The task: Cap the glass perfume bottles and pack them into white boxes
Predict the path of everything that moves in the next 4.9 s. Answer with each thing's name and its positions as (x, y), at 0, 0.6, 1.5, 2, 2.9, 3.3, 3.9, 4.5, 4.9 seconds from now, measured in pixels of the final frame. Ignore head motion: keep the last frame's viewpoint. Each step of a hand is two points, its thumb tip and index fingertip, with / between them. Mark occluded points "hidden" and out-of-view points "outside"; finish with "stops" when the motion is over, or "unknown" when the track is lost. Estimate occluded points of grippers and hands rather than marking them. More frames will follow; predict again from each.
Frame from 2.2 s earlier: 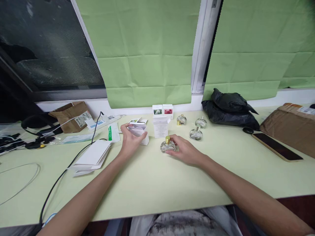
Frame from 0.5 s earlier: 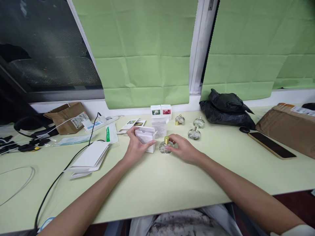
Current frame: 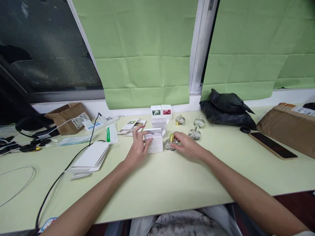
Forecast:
white perfume box with yellow flower picture: (154, 141) (157, 142) (159, 140) (161, 141) (168, 146) stops
glass perfume bottle with gold cap: (170, 144) (174, 141) (175, 141) (179, 132) (167, 134) (166, 137) stops
left hand: (151, 139)/(149, 135) (149, 140)/(153, 136) (154, 144)/(156, 138) (155, 144)/(156, 140) (161, 150)/(161, 143) (162, 151)/(162, 139) stops
right hand: (172, 144)/(175, 143) (175, 141)/(178, 140) (176, 141)/(179, 140) (182, 130)/(185, 131) (174, 134)/(173, 134) (171, 139)/(166, 129) (172, 137)/(165, 134) (171, 144)/(164, 133) (172, 142)/(164, 133)

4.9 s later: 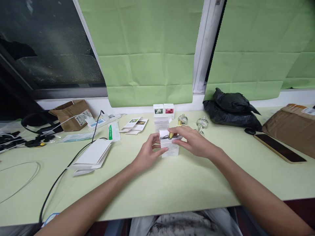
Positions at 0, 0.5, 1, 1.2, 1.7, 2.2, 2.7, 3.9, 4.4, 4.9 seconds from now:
left hand: (167, 149)/(163, 136) (167, 149)/(168, 139) (168, 148)/(168, 139) (168, 148)/(168, 140) (163, 147)/(157, 133) (162, 146)/(165, 138) (163, 146)/(163, 136) (160, 144)/(165, 140) (161, 144)/(161, 139) (164, 148)/(166, 143)
right hand: (175, 142)/(167, 133) (175, 141)/(166, 134) (175, 144)/(167, 138) (175, 145)/(166, 140) (177, 140)/(175, 138) (177, 137)/(173, 138) (174, 144)/(172, 142) (180, 136)/(179, 127) (179, 138)/(172, 137) (178, 140)/(173, 140)

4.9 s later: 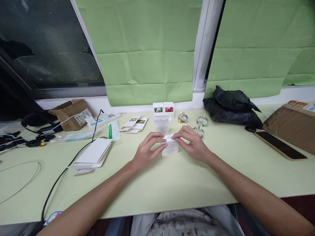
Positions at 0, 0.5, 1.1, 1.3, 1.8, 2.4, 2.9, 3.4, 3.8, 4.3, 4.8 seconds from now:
white perfume box with yellow flower picture: (170, 146) (169, 146) (168, 145) (168, 145) (167, 145) (167, 143) (151, 133) (141, 131) (141, 131) (142, 133) (142, 134)
left hand: (164, 146)/(166, 142) (164, 146)/(166, 141) (168, 151)/(165, 140) (168, 151)/(166, 142) (168, 149)/(166, 141) (165, 151)/(165, 139) (151, 138)/(150, 132) (143, 135)/(139, 130) (145, 136)/(138, 126) (137, 130)/(144, 123) (144, 135)/(140, 125)
right hand: (178, 138)/(173, 139) (174, 143)/(174, 143) (174, 143)/(173, 144) (174, 143)/(172, 143) (173, 143)/(171, 137) (170, 152)/(167, 142) (170, 149)/(170, 139) (171, 149)/(170, 141) stops

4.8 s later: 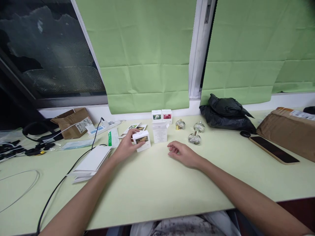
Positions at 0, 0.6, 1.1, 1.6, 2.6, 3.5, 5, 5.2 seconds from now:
white perfume box with green flower picture: (159, 132) (159, 132) (159, 132) (162, 136) (168, 145) (169, 145) (172, 148) (172, 148)
glass perfume bottle with silver cap: (194, 138) (194, 138) (193, 138) (194, 137) (194, 138) (185, 128) (170, 139) (170, 140)
left hand: (144, 141)/(139, 132) (142, 139)/(138, 128) (158, 145)/(155, 131) unknown
right hand: (170, 154)/(168, 149) (186, 131)/(187, 125) (193, 141)/(197, 131) (195, 141)/(198, 137) (194, 138)/(197, 136) (189, 128)/(191, 125) (177, 141)/(171, 133) (177, 141)/(171, 134)

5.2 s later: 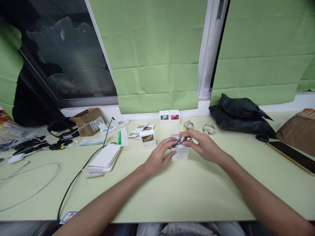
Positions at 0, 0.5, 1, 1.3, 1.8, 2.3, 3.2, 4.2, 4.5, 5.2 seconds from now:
left hand: (174, 154)/(177, 142) (174, 154)/(177, 147) (175, 153)/(172, 142) (175, 153)/(169, 141) (174, 153)/(170, 142) (174, 152)/(170, 143) (173, 152)/(172, 141) (173, 151)/(174, 144) (174, 152)/(176, 144) (171, 148)/(174, 145)
right hand: (185, 142)/(179, 135) (186, 143)/(181, 143) (186, 144)/(179, 147) (187, 144)/(177, 146) (193, 140)/(189, 140) (189, 142)/(188, 142) (188, 143)/(185, 143) (189, 140)/(189, 137) (194, 135)/(193, 134) (187, 139)/(186, 137)

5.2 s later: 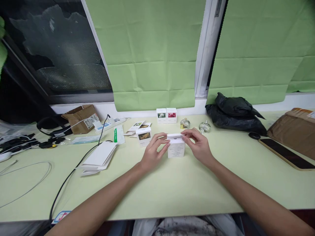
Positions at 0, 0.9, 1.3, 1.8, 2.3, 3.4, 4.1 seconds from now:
white perfume box with yellow flower picture: (144, 137) (144, 137) (144, 137) (144, 137) (144, 137) (156, 139) (156, 139)
white perfume box with green flower picture: (176, 147) (176, 148) (176, 148) (175, 146) (173, 143) (172, 139) (171, 139)
left hand: (167, 146)/(170, 142) (168, 143)/(171, 141) (170, 147)/(172, 143) (171, 149)/(173, 142) (167, 147)/(177, 140) (157, 138)/(158, 130) (155, 143)/(149, 139)
right hand: (184, 137)/(182, 134) (182, 141)/(179, 141) (182, 143)/(180, 144) (179, 143)/(181, 137) (172, 155)/(175, 138) (177, 142)/(178, 129) (178, 146)/(179, 140)

